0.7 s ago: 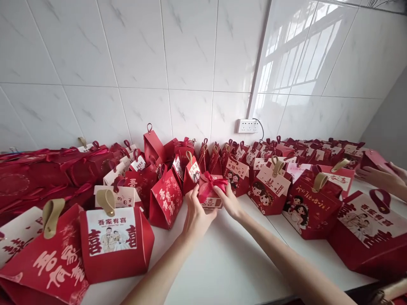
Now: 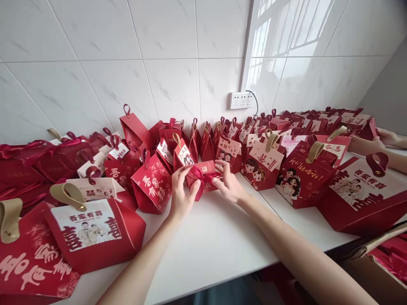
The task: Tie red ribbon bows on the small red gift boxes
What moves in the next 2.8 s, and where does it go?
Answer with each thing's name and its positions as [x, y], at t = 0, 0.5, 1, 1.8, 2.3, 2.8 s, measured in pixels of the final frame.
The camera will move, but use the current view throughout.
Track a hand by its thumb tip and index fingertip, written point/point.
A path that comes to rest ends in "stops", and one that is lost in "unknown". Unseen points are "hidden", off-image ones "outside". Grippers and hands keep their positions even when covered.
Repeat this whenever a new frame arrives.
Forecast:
left hand: [197, 179]/[192, 168] [192, 178]/[188, 183] stops
right hand: [211, 179]/[213, 164] [209, 179]/[211, 175] [212, 178]/[210, 177] [214, 170]/[215, 184] [218, 171]/[223, 186] [219, 170]/[225, 183]

